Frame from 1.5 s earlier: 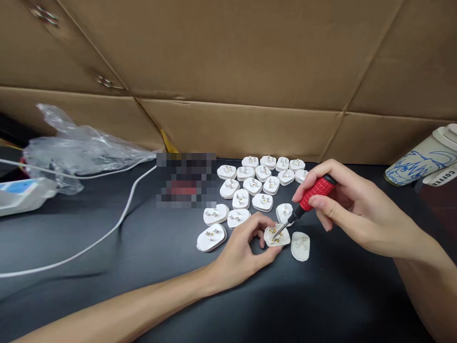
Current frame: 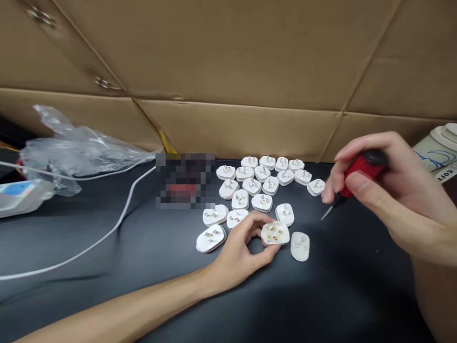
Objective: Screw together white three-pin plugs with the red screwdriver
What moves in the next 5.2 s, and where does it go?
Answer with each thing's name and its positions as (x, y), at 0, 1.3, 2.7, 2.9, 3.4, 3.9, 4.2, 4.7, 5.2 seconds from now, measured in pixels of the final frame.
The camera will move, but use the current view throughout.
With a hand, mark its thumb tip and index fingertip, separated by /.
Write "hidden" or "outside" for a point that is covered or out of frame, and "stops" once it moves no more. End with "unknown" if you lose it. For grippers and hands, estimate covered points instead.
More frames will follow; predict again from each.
red and black screwdriver: (355, 179) (312, 251) (306, 215) (303, 223) (304, 227) (307, 230) (303, 237) (305, 219) (354, 196)
white three-pin plug body: (275, 233) (273, 229) (271, 232) (270, 230) (273, 231) (274, 232) (272, 231) (273, 232) (280, 251)
flat white plug cover: (300, 246) (294, 254) (279, 222) (281, 224) (278, 225) (275, 226) (272, 226) hidden hidden
left hand: (277, 243)/(275, 227) (275, 239)/(271, 221) (276, 241)/(272, 214) (276, 239)/(272, 216) (277, 239)/(271, 217) (276, 237)/(273, 220) (274, 234)/(271, 225) (277, 244)/(277, 223) (277, 261)/(285, 248)
right hand: (345, 174)/(338, 161) (304, 270)/(306, 255) (285, 220)/(274, 215) (282, 236)/(272, 221) (279, 237)/(278, 224) (283, 238)/(270, 230) (285, 235)/(272, 231) (279, 224)/(280, 222) (340, 183)/(345, 190)

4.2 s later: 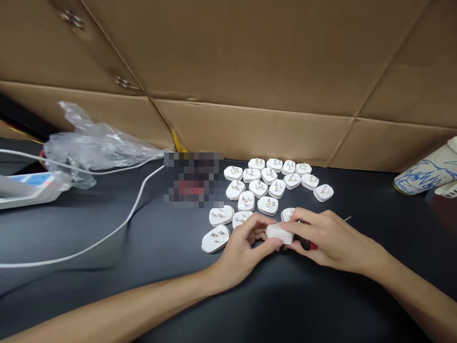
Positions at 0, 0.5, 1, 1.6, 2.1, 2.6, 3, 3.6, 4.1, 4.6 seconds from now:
red and black screwdriver: (311, 245) (314, 227) (370, 207) (328, 205) (332, 206) (342, 200) (340, 202) (340, 203) (339, 203) (333, 206)
white three-pin plug body: (279, 236) (281, 237) (286, 257) (284, 255) (283, 251) (283, 246) stops
left hand: (281, 239)/(278, 229) (284, 250)/(285, 228) (283, 267)/(291, 254) (281, 263)/(286, 255) (280, 259)/(285, 249) (279, 243)/(286, 234) (280, 239)/(283, 240) (277, 237)/(280, 241) (278, 236)/(282, 240) (278, 236)/(284, 238)
right hand: (292, 241)/(279, 236) (287, 229)/(288, 227) (354, 192)/(360, 200) (306, 207)/(319, 213) (310, 204)/(323, 212) (317, 200)/(335, 202) (313, 203)/(331, 205) (315, 203)/(333, 204) (312, 203)/(329, 205) (312, 213)/(325, 189)

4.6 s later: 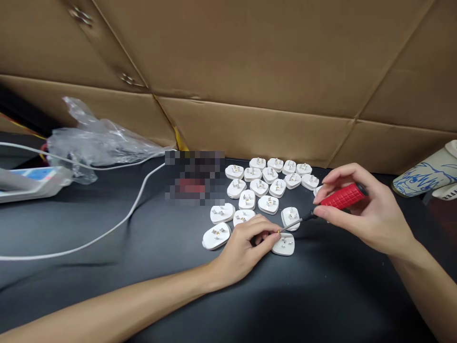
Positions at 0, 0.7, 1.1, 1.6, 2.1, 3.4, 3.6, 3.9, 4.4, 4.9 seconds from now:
red and black screwdriver: (334, 203) (350, 193) (327, 207) (328, 209) (325, 209) (321, 225) (323, 225) (322, 229) (320, 224) (319, 228)
left hand: (278, 233)/(284, 235) (282, 249)/(287, 232) (281, 253)/(291, 238) (282, 253)/(290, 240) stops
right hand: (313, 210)/(326, 187) (332, 197)/(342, 189) (313, 211)/(320, 205) (312, 213)/(320, 208) (310, 216)/(318, 208) (311, 234)/(302, 213) (313, 234)/(304, 215) (317, 242)/(301, 215) (312, 232)/(303, 217) (314, 236)/(307, 227)

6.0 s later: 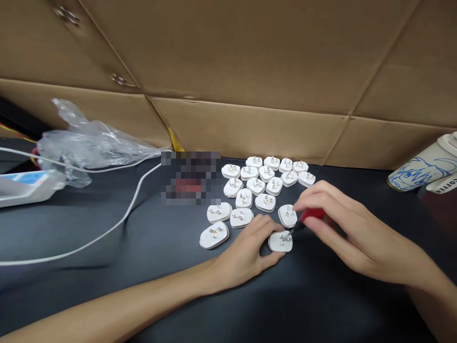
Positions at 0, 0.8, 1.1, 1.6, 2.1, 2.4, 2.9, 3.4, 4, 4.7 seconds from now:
red and black screwdriver: (310, 217) (316, 217) (312, 227) (309, 225) (307, 225) (329, 223) (330, 194) (323, 199) (317, 225) (311, 226)
white three-pin plug body: (281, 242) (281, 244) (280, 242) (280, 243) (278, 240) (281, 246) (264, 218) stops
white three-pin plug body: (287, 215) (287, 215) (287, 215) (287, 215) (287, 215) (287, 215) (287, 215) (294, 223) (291, 248) (286, 247)
left hand: (281, 251)/(287, 235) (283, 251)/(287, 238) (282, 251)/(288, 239) (282, 250)/(286, 240) (279, 249)/(284, 235) (280, 253)/(282, 243) (288, 277)/(292, 274) (284, 273)/(287, 260) (292, 274)/(284, 247) (284, 257)/(286, 244)
right hand: (308, 224)/(292, 220) (308, 214)/(314, 222) (314, 233)/(302, 235) (308, 228)/(298, 234) (304, 228)/(295, 232) (331, 229)/(323, 222) (326, 195)/(321, 190) (321, 200)/(315, 200) (305, 234)/(306, 225) (302, 238)/(301, 229)

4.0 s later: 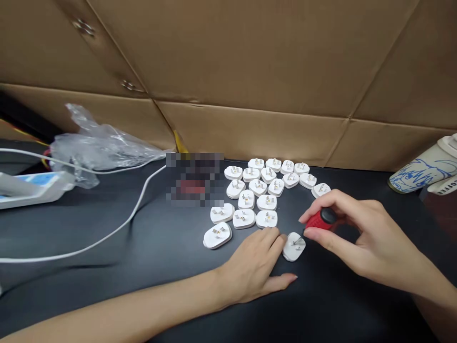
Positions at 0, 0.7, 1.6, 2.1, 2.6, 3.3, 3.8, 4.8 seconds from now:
red and black screwdriver: (318, 223) (312, 224) (315, 225) (319, 210) (318, 213) (320, 203) (315, 203) (322, 205)
white three-pin plug body: (293, 246) (288, 247) (289, 249) (291, 242) (292, 236) stops
left hand: (294, 273)/(286, 246) (286, 256)/(288, 244) (282, 259)/(295, 240) (284, 250)/(294, 231) (287, 245)/(296, 228) (287, 244)/(296, 226) (283, 247)/(293, 226) (283, 247)/(293, 227)
right hand: (306, 231)/(307, 223) (304, 235)/(303, 227) (315, 226)/(304, 218) (314, 204)/(313, 198) (311, 219)/(298, 216) (308, 203)/(324, 210) (307, 200)/(313, 204) (320, 211)/(316, 205)

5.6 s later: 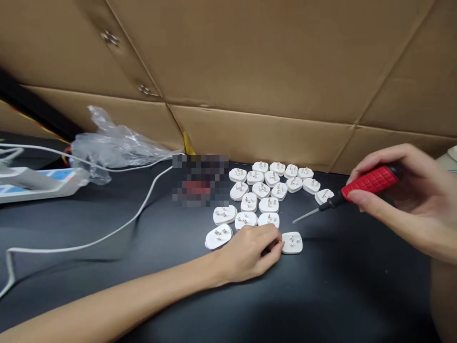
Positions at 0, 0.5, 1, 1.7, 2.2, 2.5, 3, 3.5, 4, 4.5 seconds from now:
red and black screwdriver: (359, 188) (331, 198) (307, 242) (314, 229) (320, 223) (316, 225) (315, 223) (309, 238) (307, 243) (320, 225)
white three-pin plug body: (291, 243) (291, 243) (290, 245) (293, 237) (298, 232) (292, 238) (288, 236) (279, 229) (278, 228) (281, 233)
flat white plug cover: hidden hidden hidden (294, 248) (294, 248) (294, 248) (294, 248) (292, 244) (292, 245) (297, 238)
left hand: (280, 242)/(278, 251) (271, 245)/(276, 243) (280, 261)/(282, 252) (286, 253)/(293, 234) (285, 253)/(287, 239) (283, 249)/(289, 240) (286, 252)/(292, 226) (279, 239)/(281, 225) (276, 240)/(279, 220) (279, 245)/(282, 226)
right hand: (347, 198)/(358, 178) (323, 205)/(307, 193) (301, 255)/(296, 245) (295, 243)/(292, 235) (306, 240)/(301, 231) (295, 235)/(292, 231) (291, 228)/(292, 227) (300, 246)/(301, 247) (309, 243)/(304, 254) (301, 234)/(297, 235)

